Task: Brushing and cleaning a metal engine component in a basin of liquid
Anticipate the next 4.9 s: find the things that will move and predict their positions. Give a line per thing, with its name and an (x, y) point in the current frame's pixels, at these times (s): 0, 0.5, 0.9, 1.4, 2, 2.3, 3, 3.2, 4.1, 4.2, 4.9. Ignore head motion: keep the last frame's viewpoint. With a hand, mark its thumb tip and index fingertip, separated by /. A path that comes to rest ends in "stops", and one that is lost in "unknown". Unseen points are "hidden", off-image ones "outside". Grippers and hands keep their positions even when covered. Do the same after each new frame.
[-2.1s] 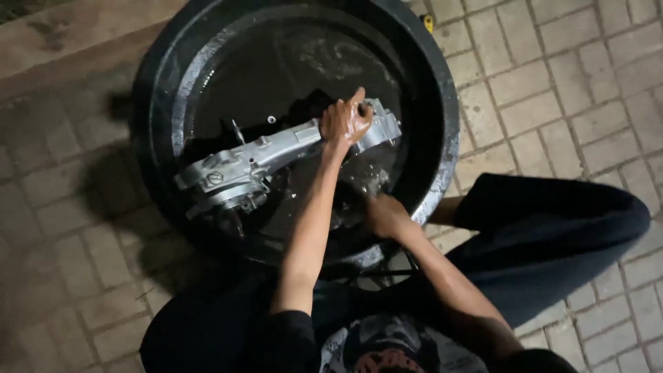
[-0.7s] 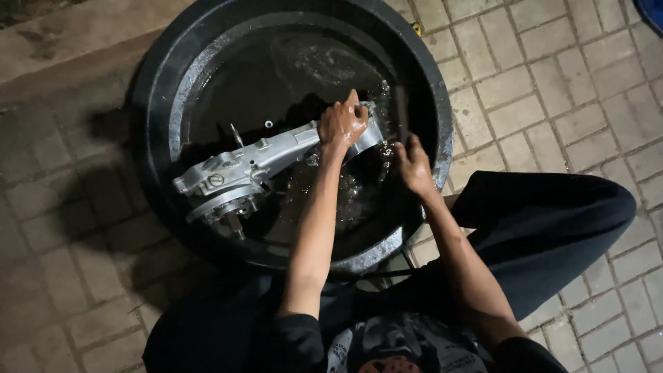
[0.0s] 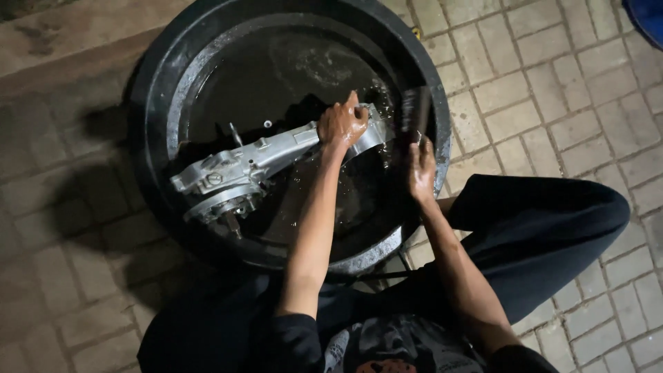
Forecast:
wooden-handled scrub brush: (416, 119) (373, 194) (362, 205) (397, 120) (405, 120) (407, 124) (411, 147) (414, 148) (394, 147) (395, 141) (389, 135)
right hand: (408, 144)/(416, 135) (381, 214)/(387, 201) (377, 211)/(379, 214) (406, 148)/(411, 126) (415, 144)/(419, 126) (415, 151)/(424, 117) (413, 173)/(425, 153) (421, 172)/(428, 136) (395, 182)/(395, 139) (394, 174)/(395, 132) (391, 170)/(389, 123)

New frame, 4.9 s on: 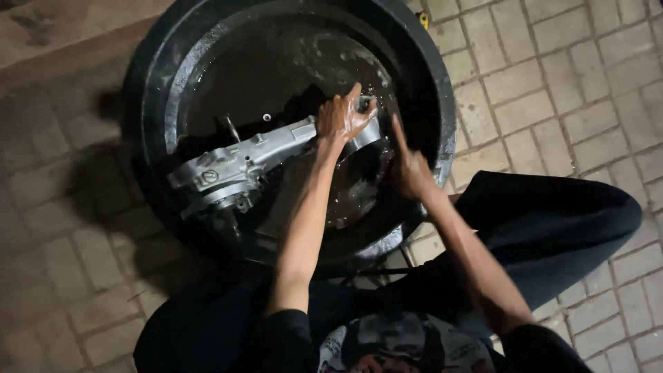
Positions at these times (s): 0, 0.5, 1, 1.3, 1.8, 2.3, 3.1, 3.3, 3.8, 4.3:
wooden-handled scrub brush: (394, 130) (395, 142) (397, 135) (394, 135) (396, 144) (395, 135) (396, 149) (388, 112) (387, 112) (392, 135)
right hand: (394, 166)/(395, 118) (400, 186)/(397, 133) (398, 173)/(397, 122) (399, 177)/(393, 124) (402, 185)/(398, 136) (396, 178)/(394, 133) (398, 186)/(399, 139) (392, 144)/(392, 93) (387, 139)/(394, 94) (394, 166)/(399, 119)

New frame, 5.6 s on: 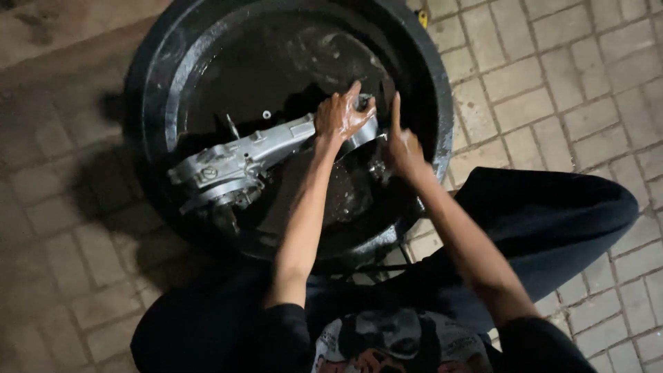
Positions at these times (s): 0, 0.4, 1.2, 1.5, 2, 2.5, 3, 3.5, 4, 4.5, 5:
wooden-handled scrub brush: (386, 116) (423, 154) (394, 151) (386, 121) (392, 134) (393, 145) (395, 139) (392, 134) (392, 127) (387, 122) (384, 113)
right hand: (391, 151)/(400, 99) (418, 181)/(430, 147) (398, 161)/(399, 132) (388, 120)/(392, 95) (394, 140)/(395, 113) (397, 165)/(400, 138) (400, 158)/(403, 132) (395, 149)/(399, 122) (395, 139)/(399, 111) (393, 129)/(396, 101) (389, 119)/(393, 92)

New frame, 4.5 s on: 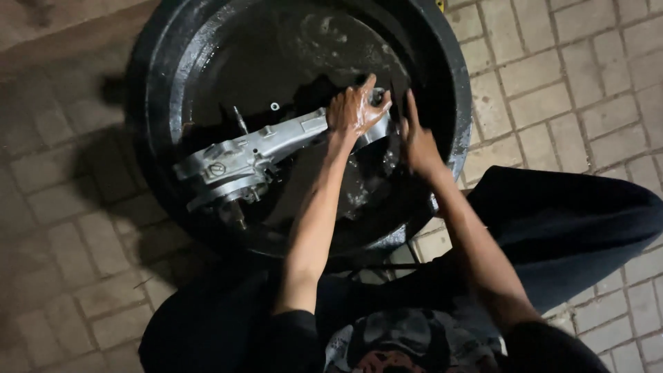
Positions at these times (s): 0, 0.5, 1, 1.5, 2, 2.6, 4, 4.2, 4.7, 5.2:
wooden-handled scrub brush: (399, 116) (396, 107) (392, 106) (394, 107) (403, 118) (406, 140) (411, 143) (406, 107) (403, 103) (401, 114)
right hand: (404, 124)/(409, 95) (401, 113)/(407, 85) (395, 111)/(408, 86) (399, 115)/(406, 88) (408, 120)/(414, 90) (407, 162)/(415, 133) (409, 168)/(420, 138) (406, 121)/(415, 91) (405, 116)/(414, 87) (404, 131)/(416, 98)

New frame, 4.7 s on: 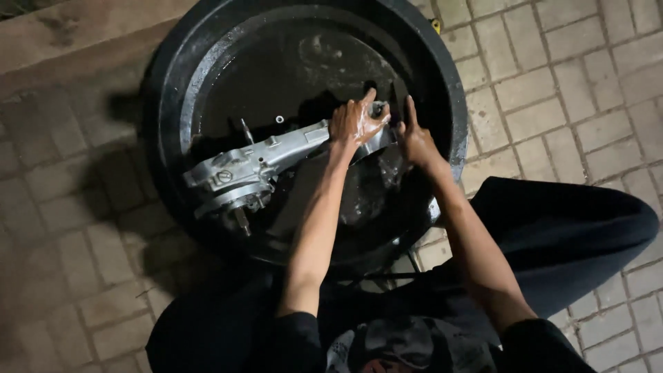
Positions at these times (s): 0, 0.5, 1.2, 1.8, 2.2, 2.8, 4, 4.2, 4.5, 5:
wooden-handled scrub brush: (400, 114) (398, 124) (405, 145) (397, 114) (398, 122) (399, 128) (402, 122) (404, 140) (399, 110) (402, 111)
right hand: (402, 126)/(410, 98) (401, 140)/(412, 109) (405, 163)/(416, 131) (396, 127)/(408, 96) (399, 137)/(410, 104) (399, 147)/(410, 113) (401, 137)/(412, 106) (402, 156)/(413, 123) (399, 128)/(409, 94) (404, 132)/(412, 97)

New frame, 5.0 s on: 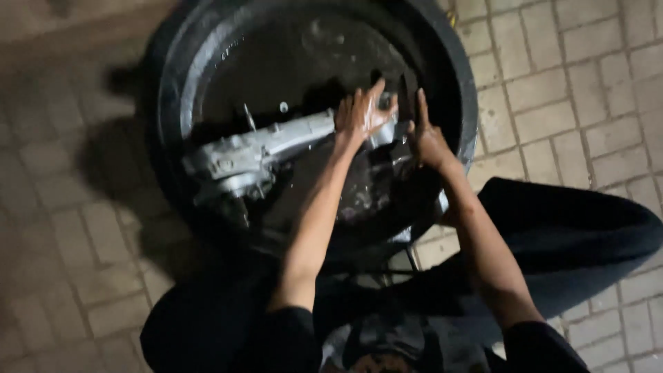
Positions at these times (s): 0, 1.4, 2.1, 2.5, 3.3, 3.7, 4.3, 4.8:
wooden-handled scrub brush: (409, 107) (365, 190) (420, 137) (434, 121) (395, 156) (365, 193) (414, 178) (446, 103)
left hand: (395, 101)/(380, 81) (393, 96)/(379, 97) (390, 89)/(379, 92) (388, 88)/(376, 92) (388, 89)/(375, 92) (388, 89)/(376, 91) (392, 88)/(380, 88) (383, 87)/(378, 90)
right hand: (410, 127)/(420, 93) (375, 215)/(371, 195) (423, 156)/(431, 136) (436, 148)/(442, 132) (396, 197)/(412, 167) (374, 216)/(377, 200) (426, 198)/(424, 175) (436, 135)/(450, 117)

